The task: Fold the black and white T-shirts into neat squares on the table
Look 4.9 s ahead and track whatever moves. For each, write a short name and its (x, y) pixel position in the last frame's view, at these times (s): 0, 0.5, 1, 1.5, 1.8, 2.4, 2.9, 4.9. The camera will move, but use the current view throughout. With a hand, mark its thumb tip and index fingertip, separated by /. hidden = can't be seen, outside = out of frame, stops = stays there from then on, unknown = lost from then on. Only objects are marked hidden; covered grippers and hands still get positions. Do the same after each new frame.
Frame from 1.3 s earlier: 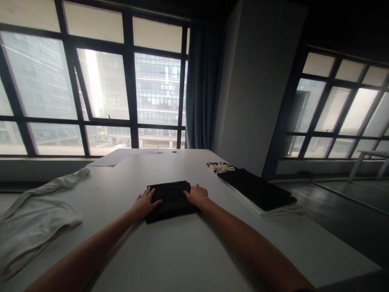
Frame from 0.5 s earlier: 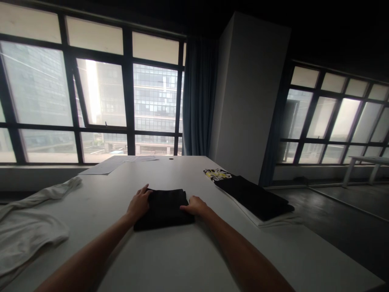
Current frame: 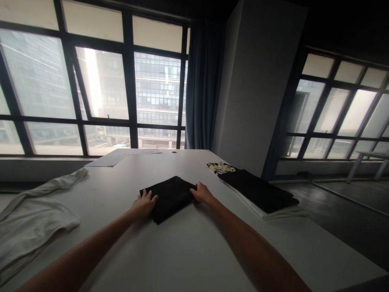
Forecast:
black T-shirt: (170, 197) (179, 183) (203, 160) (217, 166) stops
white T-shirt: (32, 223) (32, 223) (32, 223) (32, 223) (32, 223) (88, 212) (139, 201) (154, 195)
left hand: (158, 197)/(154, 191) (159, 200)/(154, 190) (158, 202)/(155, 192) (158, 202)/(156, 193) (143, 195)/(139, 194) unknown
right hand: (189, 189)/(193, 188) (195, 172)/(196, 170) (215, 149)/(215, 146) (210, 173)/(215, 170) (198, 187)/(201, 182) (195, 195)/(196, 190) (195, 194)/(193, 185) (216, 165)/(218, 172)

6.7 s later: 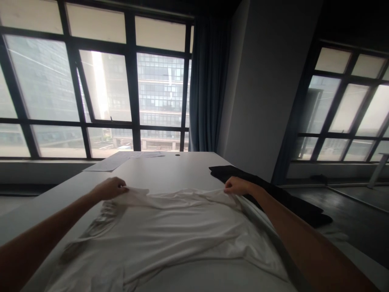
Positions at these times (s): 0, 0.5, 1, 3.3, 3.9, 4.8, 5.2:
white T-shirt: (170, 231) (161, 232) (164, 213) (163, 211) (167, 214) (165, 223) (166, 224)
left hand: (128, 188)/(125, 192) (139, 201)/(134, 193) (136, 193)/(135, 185) (94, 232)/(98, 219) (61, 266)/(81, 246) (96, 226)/(96, 217) unknown
right hand: (224, 190)/(225, 192) (203, 192)/(203, 186) unknown

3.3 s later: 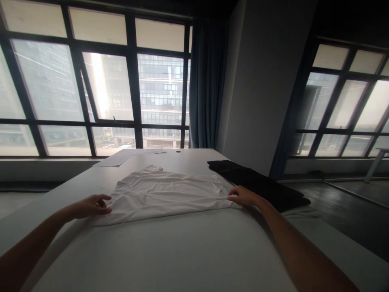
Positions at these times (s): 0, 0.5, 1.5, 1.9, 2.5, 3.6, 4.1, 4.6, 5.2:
white T-shirt: (167, 195) (170, 197) (168, 208) (169, 211) (169, 207) (164, 196) (166, 190) stops
left hand: (112, 209)/(112, 203) (90, 232)/(102, 221) (111, 208)/(110, 202) unknown
right hand: (227, 199)/(229, 199) (234, 209)/(243, 211) (208, 166)/(208, 165) (200, 175)/(200, 175) (198, 174)/(199, 174) (217, 210)/(219, 207) (214, 190)/(216, 194) (224, 200)/(224, 203) (222, 200)/(223, 192)

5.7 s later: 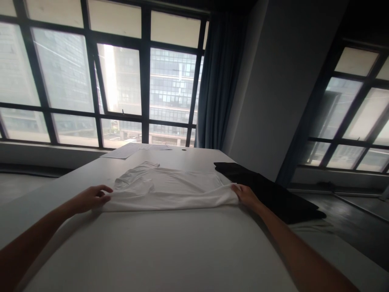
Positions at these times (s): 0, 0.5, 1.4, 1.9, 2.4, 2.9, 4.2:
white T-shirt: (171, 190) (173, 197) (178, 193) (176, 192) (171, 203) (181, 206) (176, 205)
left hand: (113, 198)/(112, 196) (122, 197)/(116, 199) (133, 174)/(130, 173) (142, 200)/(144, 191) (144, 181)/(140, 187) (149, 171)/(155, 167) (130, 197)/(126, 201)
right hand: (231, 184)/(231, 190) (237, 200)/(235, 193) (235, 191)/(235, 191) (225, 194)/(222, 188) (217, 189)/(221, 190) (215, 183)/(213, 179) (238, 189)/(232, 190)

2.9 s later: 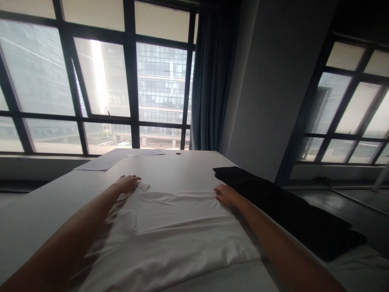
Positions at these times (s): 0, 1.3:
white T-shirt: (175, 231) (165, 246)
left hand: (134, 186)/(142, 180) (86, 248)/(83, 253)
right hand: (216, 197)/(214, 191) (248, 208)/(240, 208)

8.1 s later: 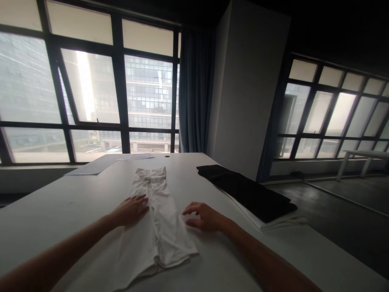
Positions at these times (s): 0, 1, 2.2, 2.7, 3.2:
white T-shirt: (154, 217) (143, 235) (148, 220) stops
left hand: (148, 207)/(149, 201) (105, 269)/(109, 272) (121, 235)/(120, 216) (117, 241)/(127, 232) (119, 238)/(120, 242)
right hand: (187, 228)/(181, 220) (184, 234)/(175, 238) (176, 221)/(175, 206) (182, 223)/(169, 214) (177, 217)/(172, 221)

